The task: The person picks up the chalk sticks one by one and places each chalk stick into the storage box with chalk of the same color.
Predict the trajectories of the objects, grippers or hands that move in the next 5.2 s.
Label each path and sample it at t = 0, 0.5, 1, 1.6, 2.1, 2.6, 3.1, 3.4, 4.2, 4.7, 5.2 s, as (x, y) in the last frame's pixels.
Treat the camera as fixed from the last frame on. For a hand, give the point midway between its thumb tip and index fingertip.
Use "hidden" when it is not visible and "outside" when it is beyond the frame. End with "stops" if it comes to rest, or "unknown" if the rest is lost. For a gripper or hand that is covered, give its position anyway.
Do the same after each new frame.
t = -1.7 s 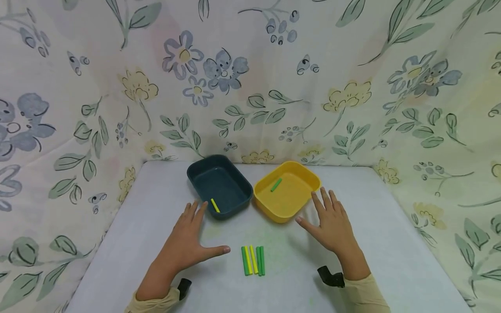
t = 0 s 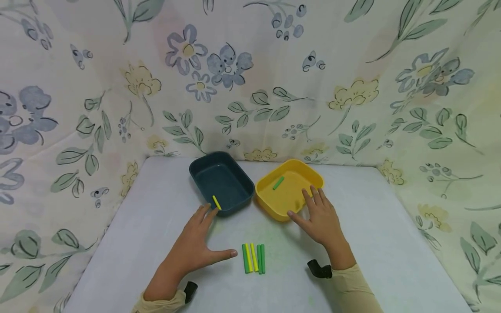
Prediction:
left hand: (224, 230) (231, 233) (238, 237) (249, 239) (266, 246) (267, 256) stops
right hand: (296, 202) (291, 201) (286, 200) unknown

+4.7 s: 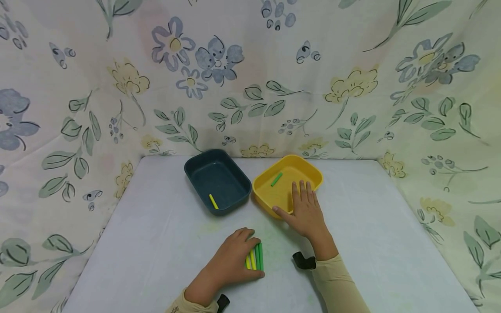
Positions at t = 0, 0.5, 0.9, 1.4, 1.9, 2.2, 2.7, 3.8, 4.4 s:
green chalk stick: (261, 256) (262, 256) (262, 256) (262, 254) (263, 251) (262, 248) (261, 244) (260, 236) (261, 230)
left hand: (262, 259) (263, 259) (263, 258) (264, 257) (263, 253) (263, 250) (262, 246) (261, 237) (262, 233)

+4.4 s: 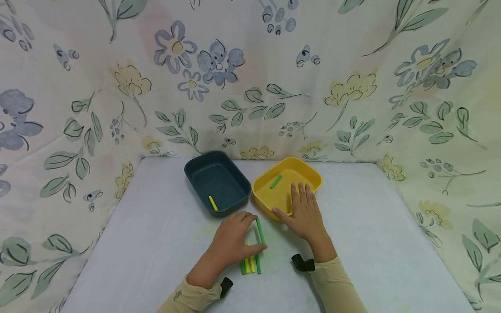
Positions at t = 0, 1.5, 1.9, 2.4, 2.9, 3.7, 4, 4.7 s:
green chalk stick: (261, 231) (262, 214) (262, 211) (261, 205) (261, 202) (263, 196) (263, 195) (268, 208)
left hand: (261, 234) (264, 215) (263, 212) (261, 206) (260, 203) (263, 197) stops

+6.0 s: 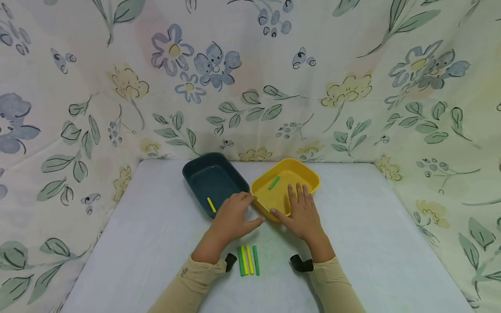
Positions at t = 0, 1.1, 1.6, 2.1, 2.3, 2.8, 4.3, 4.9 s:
left hand: (260, 210) (263, 233) (261, 239) (259, 244) (259, 245) (258, 247) (257, 264) (258, 259)

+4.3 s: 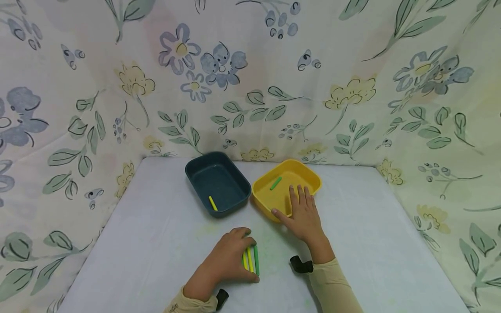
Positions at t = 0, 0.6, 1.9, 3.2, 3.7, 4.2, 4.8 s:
green chalk stick: (257, 260) (257, 255) (261, 232) (261, 217) (262, 214) (263, 210) (264, 204)
left hand: (257, 264) (259, 258) (262, 234) (262, 218) (263, 216) (264, 211) (265, 206)

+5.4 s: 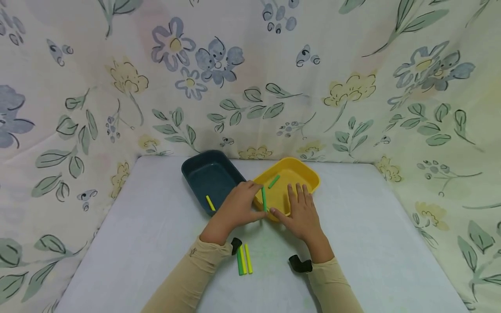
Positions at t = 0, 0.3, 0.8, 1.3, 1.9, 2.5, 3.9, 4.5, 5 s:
left hand: (265, 201) (264, 198) (265, 195) (265, 196) (259, 195) (244, 211) (237, 258) (237, 267) (239, 264)

